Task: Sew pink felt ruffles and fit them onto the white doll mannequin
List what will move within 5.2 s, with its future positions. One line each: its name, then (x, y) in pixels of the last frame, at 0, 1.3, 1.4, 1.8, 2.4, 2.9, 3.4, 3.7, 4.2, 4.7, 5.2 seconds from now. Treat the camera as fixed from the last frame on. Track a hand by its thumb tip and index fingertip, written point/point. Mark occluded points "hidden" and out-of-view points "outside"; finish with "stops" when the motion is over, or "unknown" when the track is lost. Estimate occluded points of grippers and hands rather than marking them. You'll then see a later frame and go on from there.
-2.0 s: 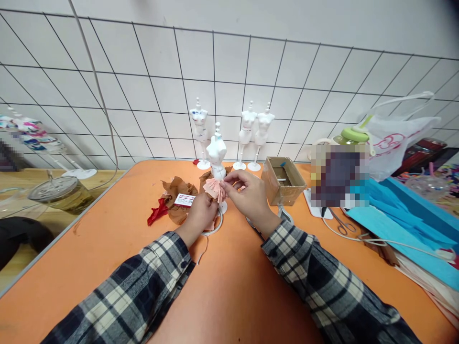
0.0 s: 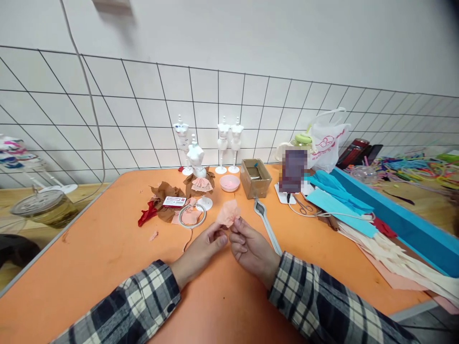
pink felt ruffle piece: (229, 213) (228, 230) (228, 230) (225, 231) (224, 234) (222, 237) (222, 237) (223, 236) (219, 229) (217, 223) (220, 224)
black metal thread snips: (234, 214) (234, 214) (234, 214) (234, 214) (234, 214) (234, 214) (234, 214) (234, 214) (238, 223) (223, 228) (226, 229)
left hand: (227, 239)/(234, 223) (223, 232)/(228, 238) (224, 233)/(229, 238) (226, 231)/(221, 212) (227, 236)/(225, 238) (228, 240)/(229, 240) (227, 234)/(228, 238) (224, 232)/(227, 241) (219, 227)/(220, 237) (216, 222)/(220, 229) (220, 226)/(223, 230)
right hand: (235, 222)/(236, 223) (230, 238)/(221, 220) (230, 235)/(222, 224) (232, 231)/(229, 233) (229, 241)/(221, 221) (229, 235)/(223, 236) (228, 235)/(222, 236) (231, 233)/(227, 231) (247, 226)/(243, 226) (229, 230)/(229, 237) (226, 232)/(228, 241)

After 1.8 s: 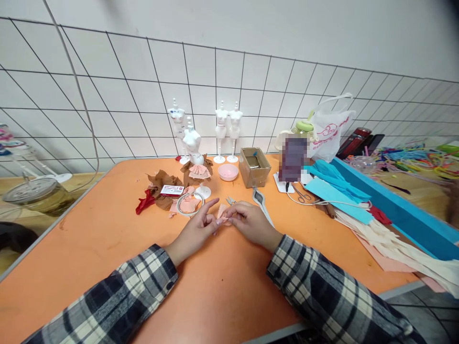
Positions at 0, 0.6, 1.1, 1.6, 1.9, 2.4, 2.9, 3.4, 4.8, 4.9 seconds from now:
pink felt ruffle piece: (223, 219) (222, 221) (220, 224) (220, 224) (221, 224) (216, 217) (215, 210) (218, 212) stops
black metal thread snips: (232, 202) (232, 202) (232, 202) (232, 202) (232, 202) (236, 212) (221, 216) (224, 216) (239, 204) (241, 210)
left hand: (224, 219)/(219, 200) (224, 223)/(223, 225) (225, 226)/(226, 227) (224, 221)/(225, 225) (221, 219)/(225, 228) (217, 214)/(218, 224) (214, 210)/(218, 216) (217, 213)/(221, 218) (214, 210)/(218, 219) (210, 207)/(216, 216)
right hand: (230, 219)/(227, 220) (227, 228)/(219, 208) (227, 222)/(221, 223) (225, 222)/(220, 223) (228, 220)/(225, 218) (245, 214)/(241, 214) (227, 217)/(227, 224) (224, 219)/(226, 228) (230, 210)/(230, 207) (225, 217)/(230, 201)

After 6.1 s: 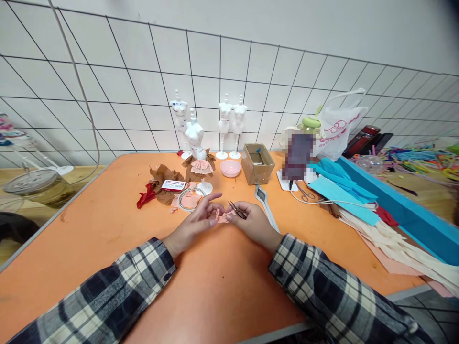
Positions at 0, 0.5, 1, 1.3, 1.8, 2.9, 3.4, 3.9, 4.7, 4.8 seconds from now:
left hand: (220, 222)/(224, 198) (225, 220)/(217, 232) (226, 234)/(230, 229) (229, 226)/(228, 232) (227, 220)/(223, 229) (222, 216)/(221, 224) stops
right hand: (226, 217)/(225, 214) (224, 223)/(225, 209) (226, 226)/(228, 225) (224, 226)/(227, 224) (229, 216)/(229, 220) (225, 217)/(223, 225) (226, 215)/(225, 227) (225, 217)/(225, 228) stops

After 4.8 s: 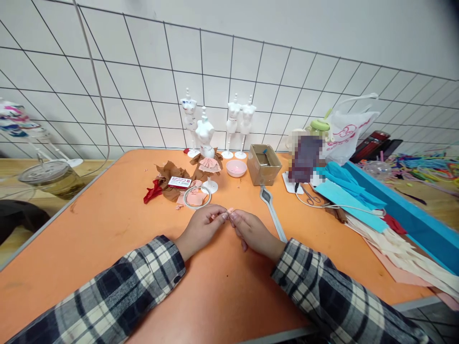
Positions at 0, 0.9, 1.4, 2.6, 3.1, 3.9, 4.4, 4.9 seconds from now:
pink felt ruffle piece: (229, 211) (230, 216) (229, 211) (231, 224) (234, 225) (235, 221) stops
black metal thread snips: hidden (233, 220) (241, 211) hidden (238, 208) hidden hidden hidden
left hand: (229, 214)/(228, 222) (231, 220)/(231, 228) (231, 215)/(232, 203) (233, 219)/(232, 226) (237, 225)/(235, 228) (232, 219)/(229, 219) (234, 219)/(232, 213) (235, 218)/(231, 225)
right hand: (232, 213)/(233, 227) (231, 213)/(234, 228) (244, 213)/(240, 205) (230, 218)/(229, 218) (231, 216)/(236, 220) (232, 216)/(233, 217) (231, 218)/(234, 220) (233, 216)/(233, 209)

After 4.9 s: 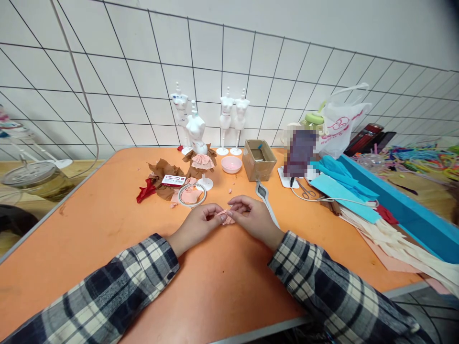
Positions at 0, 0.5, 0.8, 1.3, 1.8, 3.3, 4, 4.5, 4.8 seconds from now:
left hand: (229, 215)/(226, 221) (230, 213)/(224, 219) (230, 215)/(226, 219) (226, 211)/(224, 212) (226, 210)/(224, 210) (228, 213)/(226, 214) (228, 215)/(225, 199) (226, 213)/(223, 197) (223, 208)/(218, 195)
right hand: (228, 213)/(228, 206) (229, 209)/(228, 197) (227, 212)/(228, 211) (234, 207)/(232, 204) (230, 213)/(235, 217) (229, 214)/(228, 205) (228, 213)/(229, 215) (229, 211)/(227, 212) (229, 216)/(224, 211)

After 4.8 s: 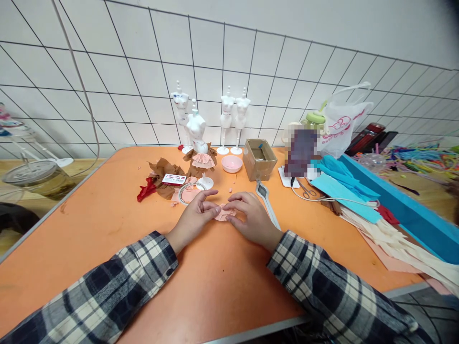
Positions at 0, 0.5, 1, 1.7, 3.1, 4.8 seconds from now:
pink felt ruffle piece: (224, 214) (223, 214) (228, 217) (223, 213) (205, 162) (201, 161)
left hand: (223, 207)/(219, 194) (222, 206)/(219, 192) (226, 215)/(224, 196) (221, 216)/(222, 197) (205, 178)/(203, 184) (201, 181)/(202, 180)
right hand: (230, 215)/(224, 210) (232, 214)/(228, 213) (229, 211)/(230, 214) (229, 211)/(229, 213) (209, 156)/(209, 156) (208, 191)/(193, 176)

